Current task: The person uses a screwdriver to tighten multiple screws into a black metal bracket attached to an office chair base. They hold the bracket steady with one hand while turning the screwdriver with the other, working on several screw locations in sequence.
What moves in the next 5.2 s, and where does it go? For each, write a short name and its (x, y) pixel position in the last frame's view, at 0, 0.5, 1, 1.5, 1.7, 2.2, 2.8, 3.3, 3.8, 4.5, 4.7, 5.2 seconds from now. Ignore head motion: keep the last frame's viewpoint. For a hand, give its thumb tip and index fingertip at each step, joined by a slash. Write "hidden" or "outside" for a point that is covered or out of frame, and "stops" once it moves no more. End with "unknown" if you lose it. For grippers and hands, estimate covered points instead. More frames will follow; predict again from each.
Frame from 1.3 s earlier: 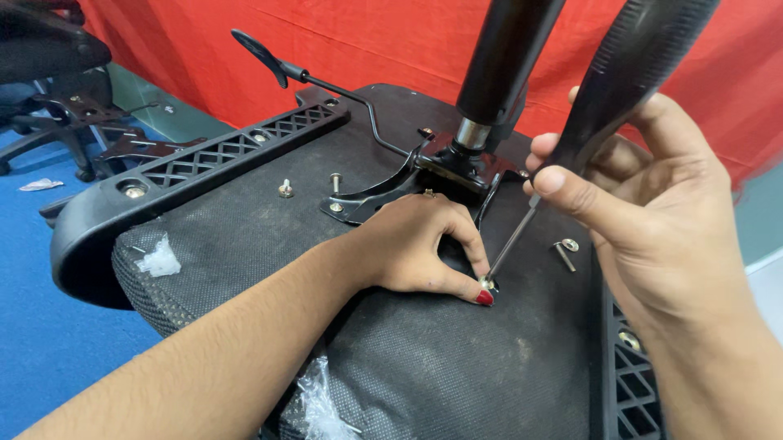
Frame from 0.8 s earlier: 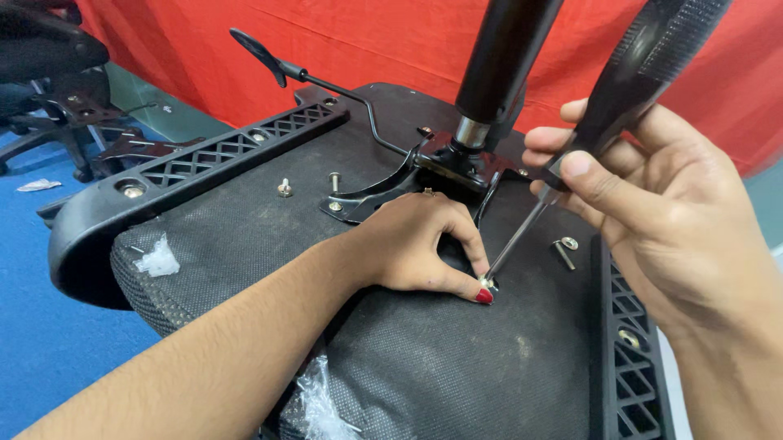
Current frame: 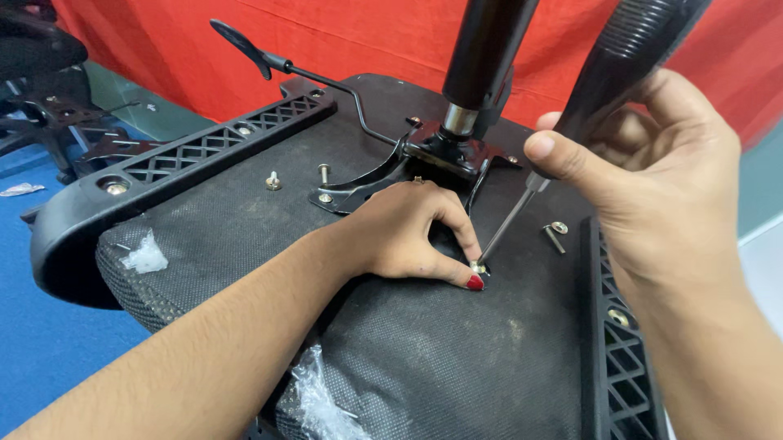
black-handled screwdriver: (564, 137) (569, 144) (575, 140) (564, 139) (566, 141) (569, 139) (578, 145) (575, 140) (562, 136) (546, 139) (547, 136) (546, 145)
left hand: (471, 292)/(468, 260) (473, 293)/(469, 261) (472, 292)/(470, 262) (472, 291)/(468, 260) (472, 291)/(467, 261) (470, 293)/(468, 263) (442, 242)/(464, 239) (442, 244)/(461, 239) (443, 245)/(462, 240) (474, 236)/(479, 236) (498, 226)/(495, 217) (511, 248)/(502, 233)
right hand: (532, 141)/(575, 83) (554, 160)/(564, 110) (562, 161)/(551, 124) (546, 149)/(547, 120) (572, 153)/(564, 108) (585, 144)/(583, 89) (562, 147)/(581, 95) (545, 143)/(585, 91) (526, 149)/(564, 76) (512, 156)/(533, 119) (513, 145)/(526, 112) (548, 147)/(538, 93)

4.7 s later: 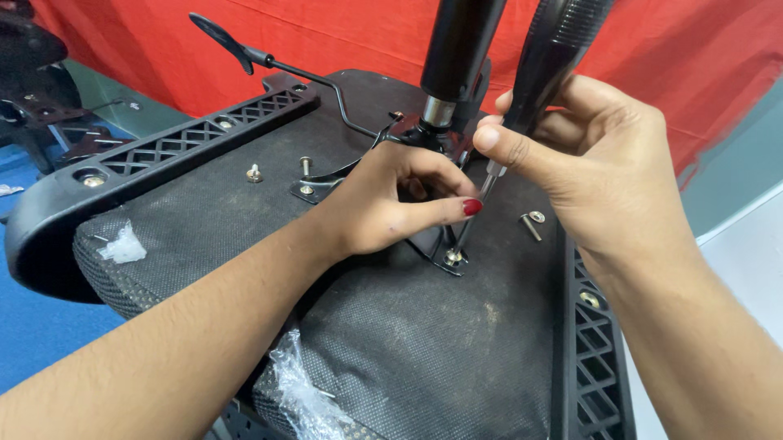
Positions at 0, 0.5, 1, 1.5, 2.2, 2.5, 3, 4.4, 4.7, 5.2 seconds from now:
black-handled screwdriver: (515, 125) (514, 134) (523, 128) (532, 138) (521, 123) (515, 125) (518, 126) (515, 123) (529, 124) (521, 229)
left hand: (473, 214)/(472, 206) (486, 235)/(479, 222) (485, 243)/(477, 229) (484, 247)/(474, 233) (477, 238)/(485, 233) (474, 234)/(489, 236) (476, 242)/(476, 230) (474, 256)/(471, 244) (479, 233)/(472, 239) (452, 250)/(446, 238)
right hand: (483, 134)/(495, 102) (516, 135)/(507, 84) (503, 146)/(527, 80) (491, 145)/(530, 76) (497, 142)/(525, 84) (498, 142)/(501, 82) (502, 142)/(525, 94) (496, 133)/(521, 86) (530, 129)/(531, 85) (502, 202)/(534, 180)

